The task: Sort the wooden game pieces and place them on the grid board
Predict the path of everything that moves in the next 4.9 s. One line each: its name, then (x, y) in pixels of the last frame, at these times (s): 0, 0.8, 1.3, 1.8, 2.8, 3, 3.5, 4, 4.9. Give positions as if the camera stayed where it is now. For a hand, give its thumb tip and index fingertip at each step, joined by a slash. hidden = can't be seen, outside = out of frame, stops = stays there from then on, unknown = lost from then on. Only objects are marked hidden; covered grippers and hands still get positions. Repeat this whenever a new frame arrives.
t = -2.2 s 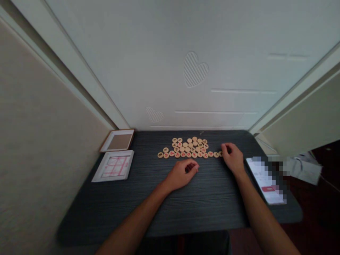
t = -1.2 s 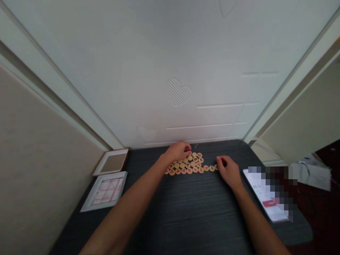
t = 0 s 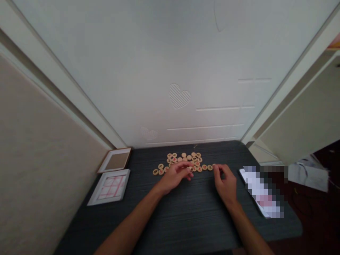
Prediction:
round wooden piece with dark character: (190, 169) (183, 179) (182, 181) (182, 181) (183, 180) (182, 180) (183, 179) (183, 179) (144, 176)
left hand: (192, 169)/(194, 166) (179, 175)/(184, 175) (180, 174)/(185, 179) (184, 179)/(187, 182) (184, 179)/(187, 182) (184, 179)/(187, 182) (181, 175)/(186, 185) (181, 175)/(185, 185) (148, 175)/(147, 173)
right hand: (215, 168)/(213, 168) (189, 183)/(186, 174) (185, 189)/(185, 172) (184, 188)/(180, 176) (184, 185)/(180, 175) (184, 186)/(180, 175) (183, 185)/(180, 175) (184, 185)/(181, 175) (182, 185)/(182, 180)

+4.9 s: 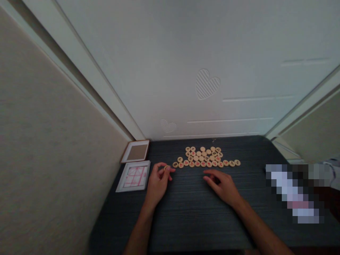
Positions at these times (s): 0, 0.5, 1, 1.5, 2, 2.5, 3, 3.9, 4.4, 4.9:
round wooden piece with dark character: (167, 168) (171, 171) (175, 173) (176, 171) (176, 171) (176, 171) (176, 169) (176, 171) (176, 170) hidden
left hand: (170, 167)/(168, 165) (179, 175)/(177, 174) (177, 174)/(175, 173) (176, 175)/(174, 172) (176, 175)/(174, 172) (176, 175)/(174, 171) (178, 174)/(174, 173) (177, 175)/(177, 172) stops
right hand: (206, 179)/(203, 173) (207, 177)/(205, 177) (207, 176)/(206, 178) (208, 175)/(206, 178) (208, 176)/(207, 178) (208, 175)/(207, 178) (208, 175)/(207, 179) (208, 174)/(207, 178) (215, 165)/(213, 166) (213, 148)/(212, 148)

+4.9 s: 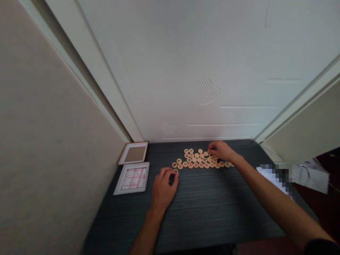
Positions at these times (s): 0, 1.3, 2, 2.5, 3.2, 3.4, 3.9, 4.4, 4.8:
round wooden piece with red character: (210, 151) (202, 173) (201, 172) (201, 172) (202, 173) (202, 174) (203, 172) stops
left hand: (177, 175)/(176, 175) (194, 183)/(195, 176) (202, 174)/(200, 173) (203, 176)/(203, 179) (200, 173)/(201, 182) (200, 173)/(200, 182) (197, 170)/(198, 179) stops
right hand: (210, 150)/(209, 150) (203, 177)/(200, 172) (204, 174)/(200, 171) (204, 174)/(203, 172) (201, 178)/(199, 171) (202, 178)/(200, 171) (205, 177)/(202, 172) (205, 175)/(202, 174) (211, 160)/(209, 159)

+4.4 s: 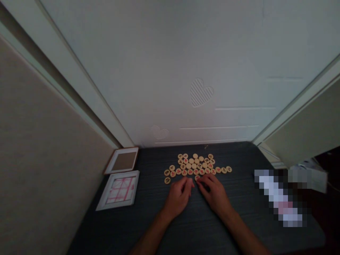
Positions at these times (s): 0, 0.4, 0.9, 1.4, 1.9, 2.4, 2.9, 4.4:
round wooden piece with red character: (195, 156) (195, 156) (195, 156) (197, 163) (203, 185) (197, 186) stops
left hand: (192, 180)/(194, 189) (191, 180)/(193, 189) (191, 180)/(193, 190) (191, 180)/(194, 187) (195, 183)/(196, 186) (198, 186)/(197, 187) (199, 188)/(199, 191) (196, 185)/(198, 190)
right hand: (200, 184)/(197, 182) (207, 167)/(205, 166) (194, 157)/(194, 155) (196, 166)/(193, 162) (204, 186)/(200, 181) (200, 191)/(198, 184) (204, 188)/(200, 185) (201, 192)/(197, 182)

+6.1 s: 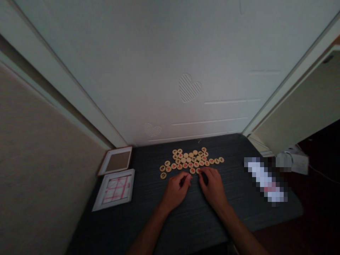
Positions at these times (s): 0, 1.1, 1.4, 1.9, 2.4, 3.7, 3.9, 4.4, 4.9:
round wooden piece with dark character: (175, 152) (175, 152) (174, 151) (172, 149) (170, 148) (170, 178) stops
left hand: (191, 177)/(192, 182) (177, 154)/(177, 151) (177, 152)/(177, 151) (173, 150)/(171, 150) (173, 150)/(173, 149) (173, 181)/(172, 180) (172, 180)/(172, 179) (175, 157)/(174, 155) (173, 152)/(173, 153)

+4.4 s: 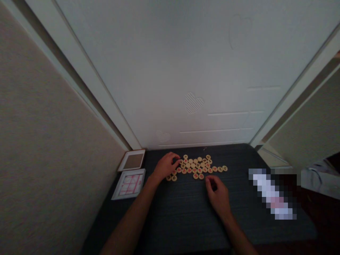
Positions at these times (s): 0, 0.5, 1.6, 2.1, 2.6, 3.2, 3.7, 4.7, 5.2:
round wooden piece with dark character: (181, 161) (178, 158) (198, 180) (199, 182) (182, 178) (180, 178) stops
left hand: (180, 161)/(180, 160) (179, 157)/(179, 158) (198, 179)/(197, 178) (199, 187)/(201, 180) (182, 182)/(182, 175) (180, 182)/(180, 177) (180, 181)/(181, 177) (186, 189)/(189, 188) (185, 189)/(188, 188)
right hand: (207, 180)/(206, 180) (207, 179)/(205, 179) (205, 182)/(204, 179) (201, 184)/(201, 180) (203, 183)/(200, 183) (204, 182)/(201, 183) (204, 182)/(201, 183) (184, 156)/(186, 154) (186, 157)/(185, 154)

